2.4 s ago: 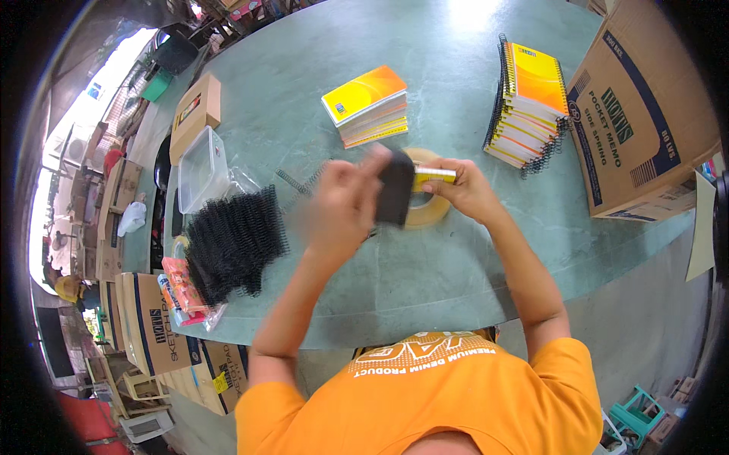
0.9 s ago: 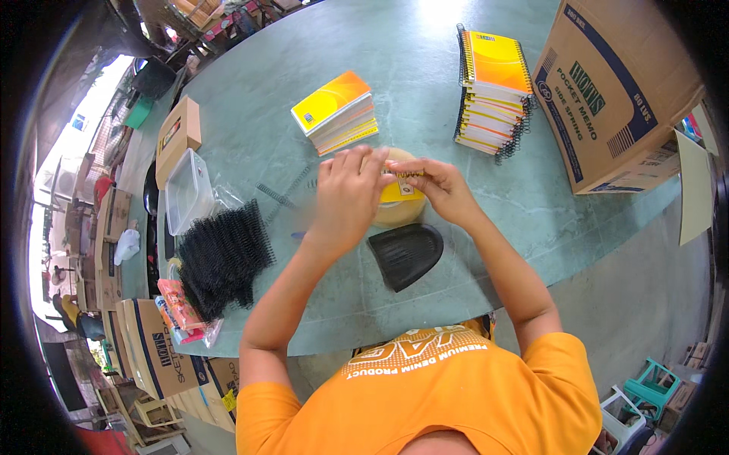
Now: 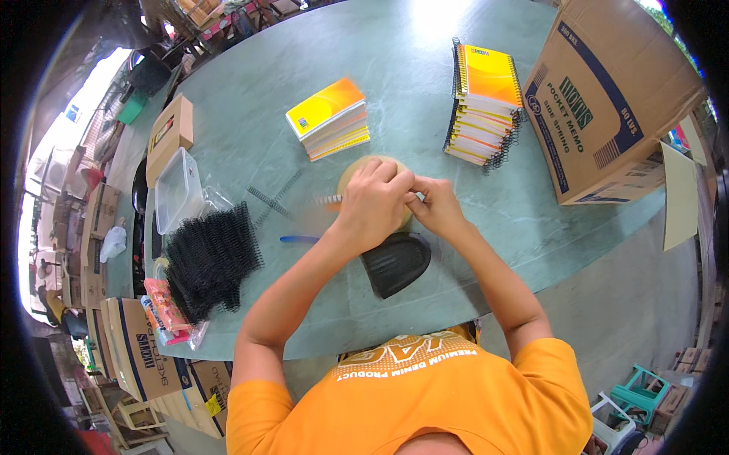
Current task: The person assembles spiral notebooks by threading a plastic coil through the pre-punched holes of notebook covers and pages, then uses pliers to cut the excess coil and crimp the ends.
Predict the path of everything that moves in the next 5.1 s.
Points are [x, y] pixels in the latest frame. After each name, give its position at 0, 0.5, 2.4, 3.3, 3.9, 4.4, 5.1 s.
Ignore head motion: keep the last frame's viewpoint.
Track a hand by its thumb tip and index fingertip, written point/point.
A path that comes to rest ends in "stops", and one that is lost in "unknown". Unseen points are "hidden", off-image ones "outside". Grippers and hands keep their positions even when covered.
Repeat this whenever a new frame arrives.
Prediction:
yellow-orange pocket notebook: [370, 201] [463, 112] [493, 78] stops
yellow-orange pocket notebook: [325, 107] [325, 107] [325, 107] [325, 107] [318, 105] [400, 142] [372, 175]
black plastic spiral coil: [359, 199] [432, 101] [465, 70] stops
black plastic spiral coil: [279, 196] [279, 196] [279, 196] [279, 196] [279, 196] [279, 196] [323, 196]
left hand: [403, 193]/[399, 188] [380, 168]/[370, 141] [428, 50]/[426, 59] [318, 140]/[310, 127] [295, 130]/[294, 124] [321, 178]/[315, 173] [331, 206]/[334, 167]
right hand: [398, 196]/[397, 188] [445, 119]/[431, 101] [616, 113]/[614, 93] [654, 233]/[673, 220] [629, 190]/[668, 173] [387, 142]/[387, 128] [353, 178]/[349, 166]

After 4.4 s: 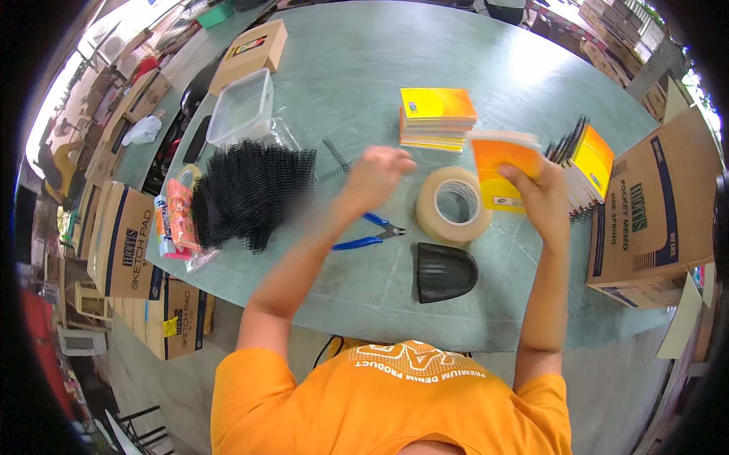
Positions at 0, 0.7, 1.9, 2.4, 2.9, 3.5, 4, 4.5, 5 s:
black rubber pad: [445, 272] [445, 272] [445, 272] [445, 272] [445, 272] [431, 262] [420, 278] [424, 290] [438, 192]
yellow-orange pocket notebook: [505, 172] [459, 186] [464, 186] [464, 188] [471, 190] [467, 189] [465, 198] stops
black plastic spiral coil: [337, 172] [398, 181] [401, 167] [407, 166] [408, 163] [405, 169] [405, 172] [395, 174] hidden
left hand: [408, 165]/[402, 157] [403, 194]/[423, 161] [422, 172]/[419, 159] [433, 168]/[431, 156] [449, 252]/[452, 234] [418, 254]/[442, 226] [418, 179]/[414, 171] [422, 281]/[438, 256] [411, 185]/[421, 163]
right hand: [499, 167]/[500, 154] [441, 180]/[442, 167] [448, 181]/[442, 166] [448, 184]/[442, 172] [439, 167]/[440, 154] [480, 189]/[484, 161] [475, 205]/[472, 189] [472, 197]/[470, 187] [470, 205]/[469, 191]

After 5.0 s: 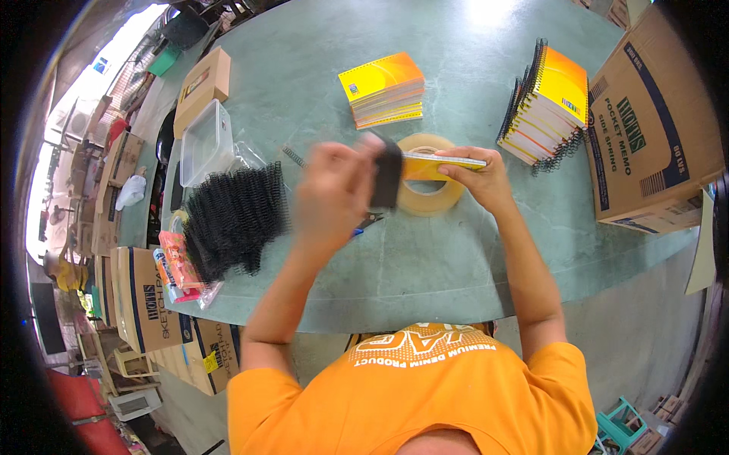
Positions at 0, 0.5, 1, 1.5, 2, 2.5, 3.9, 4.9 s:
black rubber pad: [384, 173] [369, 151] [383, 156] [418, 255] [418, 255] [418, 255] [413, 171] [445, 205]
black plastic spiral coil: hidden hidden hidden [380, 166] [369, 162] [377, 162] hidden [393, 150]
left hand: [366, 170]/[366, 146] [345, 145]/[338, 121] [362, 145]/[361, 114] [421, 188]/[420, 170] [407, 167]/[401, 154] [413, 165]/[408, 155] [402, 169]/[405, 146] [439, 176]/[444, 155]

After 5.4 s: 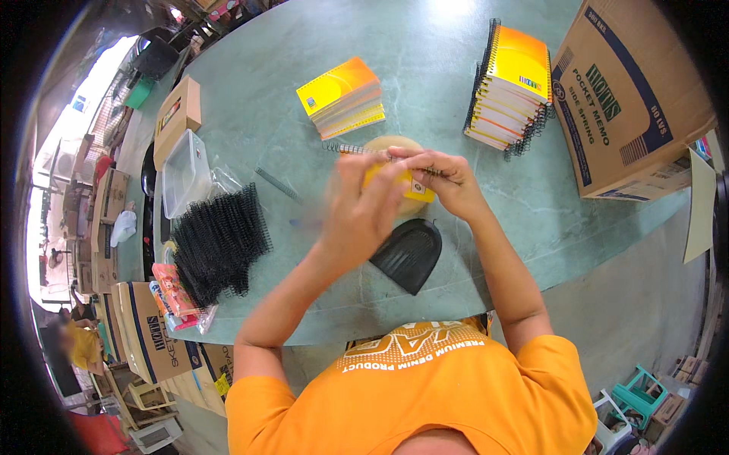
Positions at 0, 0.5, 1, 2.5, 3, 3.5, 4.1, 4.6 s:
yellow-orange pocket notebook: [399, 180] [380, 176] [394, 169] [518, 52] stops
yellow-orange pocket notebook: [337, 85] [337, 85] [337, 85] [328, 87] [426, 146] [384, 164] [385, 167] [392, 168]
black plastic spiral coil: [374, 152] [370, 162] [373, 162] [487, 45] stops
black plastic spiral coil: [279, 187] [279, 187] [279, 187] [279, 187] [267, 196] [272, 186] [325, 183] [303, 189]
left hand: [405, 193]/[399, 170] [431, 181]/[433, 165] [421, 173]/[426, 145] [323, 115]/[320, 109] [296, 192]/[301, 178] [310, 176]/[303, 165] [306, 166]/[293, 161] [340, 182]/[334, 155]
right hand: [409, 174]/[397, 158] [420, 181]/[414, 182] [426, 170]/[423, 163] [566, 127]/[563, 103] [425, 129]/[418, 103] [377, 170]/[374, 157] [352, 178]/[368, 162] [360, 184]/[370, 162]

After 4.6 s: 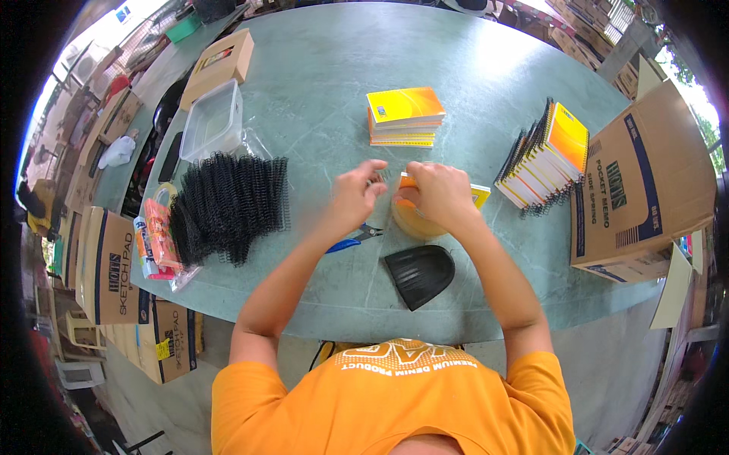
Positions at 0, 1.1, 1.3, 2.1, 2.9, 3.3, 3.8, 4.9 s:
black rubber pad: [419, 275] [419, 275] [419, 275] [389, 195] [405, 185] [418, 236] [439, 232] [424, 271]
black plastic spiral coil: [370, 180] [389, 168] [386, 168] hidden hidden [412, 172] [435, 179] [428, 186]
left hand: [383, 187]/[387, 161] [380, 171]/[379, 164] [393, 203]/[392, 192] [370, 207]/[385, 172] [397, 186]/[409, 161] [415, 199]/[430, 180] [431, 198]/[451, 181] [470, 215]/[477, 208]
right hand: [400, 196]/[414, 180] [402, 175]/[402, 166] [397, 178]/[400, 167] [445, 195]/[443, 182] [442, 207]/[440, 189] [442, 208]/[438, 187] [443, 210]/[436, 187] [444, 214]/[443, 211]

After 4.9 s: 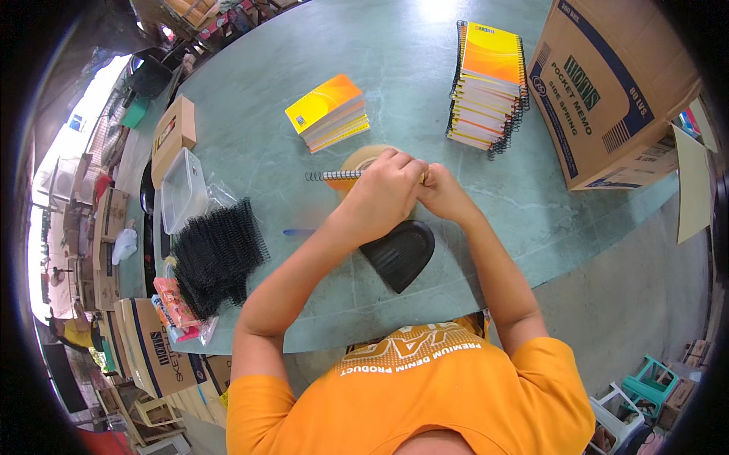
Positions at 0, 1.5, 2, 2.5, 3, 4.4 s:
yellow-orange pocket notebook: [370, 182] [483, 47] [494, 57] [488, 55] stops
yellow-orange pocket notebook: [323, 102] [323, 102] [323, 102] [321, 102] [379, 138] [368, 166]
black plastic spiral coil: [359, 175] [457, 47] [465, 47] [457, 49] stops
left hand: [417, 185]/[421, 174] [347, 202]/[344, 190] [463, 44]/[449, 46] [319, 128]/[307, 113] [325, 185]/[318, 180] [316, 185]/[319, 176]
right hand: [402, 190]/[401, 188] [471, 56]/[484, 35] [496, 27]/[489, 31] [529, 8]/[522, 0] [388, 135]/[380, 126] [349, 169]/[347, 162]

